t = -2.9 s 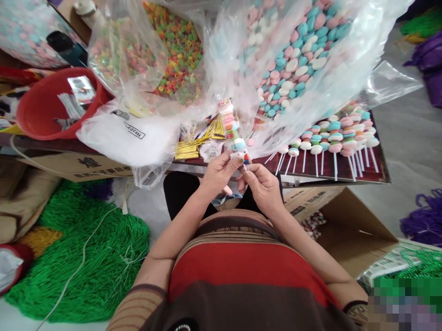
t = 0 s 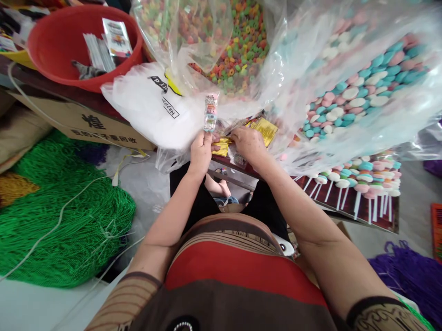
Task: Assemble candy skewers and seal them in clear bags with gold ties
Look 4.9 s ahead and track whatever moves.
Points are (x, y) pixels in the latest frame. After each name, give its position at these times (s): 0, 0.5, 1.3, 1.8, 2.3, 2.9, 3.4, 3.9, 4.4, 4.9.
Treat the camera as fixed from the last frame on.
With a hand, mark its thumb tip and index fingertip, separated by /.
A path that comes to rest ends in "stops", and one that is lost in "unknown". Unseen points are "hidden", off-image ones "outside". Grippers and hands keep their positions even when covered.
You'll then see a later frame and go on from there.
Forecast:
bagged candy skewer: (211, 113) (213, 114) (213, 115) (244, 124) (254, 128) (276, 147) (267, 137) (259, 137) (260, 136) (270, 184)
gold twist tie: hidden hidden (232, 137) (248, 145) (253, 150) (259, 168) (256, 157) (254, 156) (253, 155) (259, 161)
left hand: (211, 126)/(215, 136) (212, 127)/(215, 137) (212, 128)/(216, 137) (246, 139)/(241, 151) (252, 144)/(245, 158) (266, 164)/(255, 178) (259, 156)/(252, 166) (255, 151)/(246, 157) (255, 149)/(251, 157) (260, 158)/(255, 152)
right hand: (234, 135)/(230, 139) (235, 135)/(230, 139) (239, 133)/(235, 137) (257, 141)/(261, 144) (256, 150)/(258, 152) (262, 163)/(259, 159) (258, 153)/(262, 157) (256, 160)/(256, 152) (255, 156)/(250, 158) (263, 169)/(264, 174)

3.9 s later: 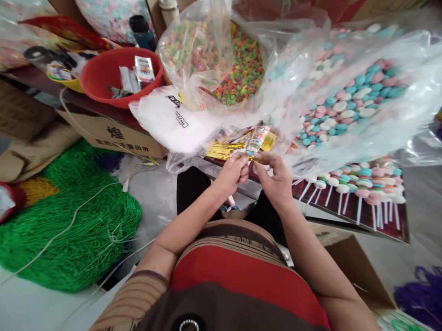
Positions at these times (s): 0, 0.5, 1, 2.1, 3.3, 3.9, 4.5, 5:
bagged candy skewer: (256, 142) (257, 141) (267, 182) (260, 206) hidden hidden hidden hidden
gold twist tie: (252, 158) (252, 158) (256, 162) (280, 189) hidden hidden hidden hidden
large bundle of gold ties: (267, 141) (267, 141) (267, 141) (267, 141) (266, 140) (264, 141) (246, 131) (230, 138)
small bundle of gold ties: hidden hidden hidden hidden hidden hidden (259, 142) (273, 137)
left hand: (253, 154)/(245, 159) (253, 152)/(250, 159) (257, 160)/(253, 154) (280, 172)/(283, 187) (260, 143)/(260, 125) (254, 139)/(258, 119) (246, 137)/(242, 128) (231, 141)/(228, 132)
right hand: (254, 162)/(254, 155) (254, 159)/(250, 162) (258, 168)/(261, 174) (287, 191)/(283, 196) (343, 240)/(343, 238) (322, 228)/(316, 226) (261, 148)/(260, 143) (269, 136)/(272, 133)

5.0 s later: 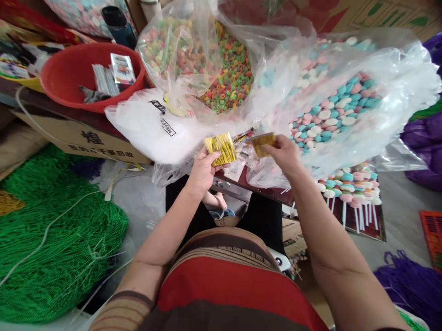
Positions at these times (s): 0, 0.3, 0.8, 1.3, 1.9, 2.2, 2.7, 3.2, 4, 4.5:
large bundle of gold ties: (221, 148) (234, 151) (109, 99) hidden hidden hidden hidden hidden hidden hidden
small bundle of gold ties: (263, 144) (247, 147) (113, 96) hidden hidden hidden hidden hidden hidden hidden
clear printed candy bag: hidden hidden hidden (237, 163) (237, 163) (237, 163) (237, 163) (249, 167) (266, 177) (263, 195)
left hand: (222, 151)/(219, 142) (235, 150)/(238, 144) (110, 93)/(91, 82) (104, 90)/(106, 90) (215, 159)/(220, 158) (234, 171)/(233, 171) (232, 157)/(233, 164) (240, 177)/(244, 176) (266, 190)/(260, 173) (272, 193)/(252, 199)
right hand: (260, 144)/(263, 141) (243, 147)/(242, 145) (243, 167)/(241, 157) (256, 187)/(257, 183) (257, 190)/(253, 185) (274, 195)/(270, 189) (271, 199)/(265, 194) (255, 159)/(256, 158) (275, 180)/(276, 184) (272, 194)/(267, 188)

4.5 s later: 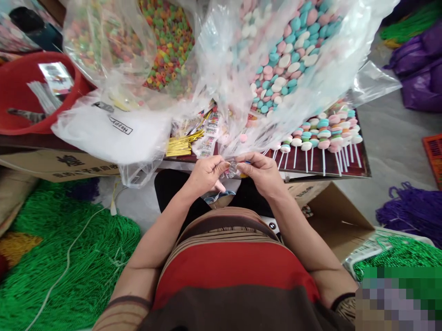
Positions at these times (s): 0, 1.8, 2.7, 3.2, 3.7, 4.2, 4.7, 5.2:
clear printed candy bag: (233, 167) (225, 160) (227, 162) (239, 168) (237, 154) (234, 135) (233, 134) (228, 130)
pastel candy skewer: hidden (358, 130) (262, 163) (260, 169) (248, 160) (242, 150) (235, 140) (228, 131)
left hand: (236, 162)/(223, 174) (224, 150)/(221, 156) (225, 155)/(226, 160) (227, 152)/(235, 159) unknown
right hand: (236, 164)/(235, 159) (365, 146)/(339, 153) (297, 170)/(295, 170) (288, 172)/(285, 175) (270, 176)/(267, 178) (256, 174)/(247, 181) (248, 171)/(240, 180) (244, 169)/(243, 151)

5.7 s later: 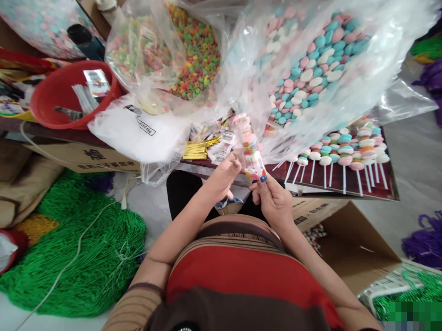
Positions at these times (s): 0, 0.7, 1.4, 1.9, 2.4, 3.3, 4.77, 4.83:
clear printed candy bag: (249, 149) (280, 187) (257, 152) (187, 126) (189, 128) (192, 128) (246, 147) (247, 149)
pastel candy skewer: (249, 147) (280, 187) (256, 152) (187, 126) (190, 128) (192, 128) (245, 147) (246, 149)
gold twist tie: hidden hidden hidden hidden hidden (215, 142) (229, 170) (230, 171)
left hand: (250, 162)/(254, 164) (275, 222)/(274, 227) (246, 172)/(243, 181) (189, 136)/(196, 146) (191, 137)/(197, 147) (192, 137)/(199, 144) (232, 163)/(223, 183) (234, 164)/(223, 185)
right hand: (259, 181)/(247, 176) (294, 199)/(262, 180) (244, 159)/(249, 160) (213, 139)/(211, 142) (215, 142)/(212, 144) (220, 136)/(219, 139) (226, 168)/(222, 161) (228, 171)/(223, 167)

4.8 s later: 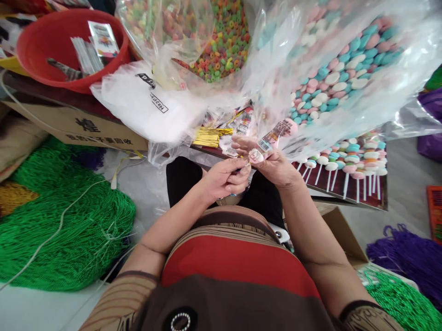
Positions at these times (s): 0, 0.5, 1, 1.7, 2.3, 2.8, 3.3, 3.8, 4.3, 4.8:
clear printed candy bag: (271, 140) (255, 121) (239, 158) (248, 179) (275, 139) (326, 218) (307, 263) hidden hidden hidden
pastel candy skewer: (271, 140) (255, 121) (239, 158) (247, 178) (274, 141) (326, 218) (307, 263) hidden hidden hidden
gold twist tie: (249, 161) (245, 145) (252, 143) (241, 151) (259, 163) (320, 196) hidden hidden hidden hidden
clear printed candy bag: hidden hidden hidden hidden hidden hidden (243, 127) (239, 136) (275, 146) (272, 161)
left hand: (252, 155)/(239, 174) (246, 139)/(240, 157) (250, 147)/(246, 169) (245, 133)/(245, 162) (261, 162)/(268, 130) (289, 219)/(308, 232) (239, 142)/(240, 141) (238, 121)/(238, 123) (251, 153)/(251, 151) (268, 161)/(256, 166)
right hand: (250, 159)/(240, 156) (247, 142)/(244, 148) (254, 135)/(250, 141) (248, 148)/(245, 154) (272, 155)/(262, 167) (330, 197)/(316, 195) (307, 234)/(310, 240) (305, 216)/(296, 211) (294, 143)/(269, 150) (274, 157)/(273, 161)

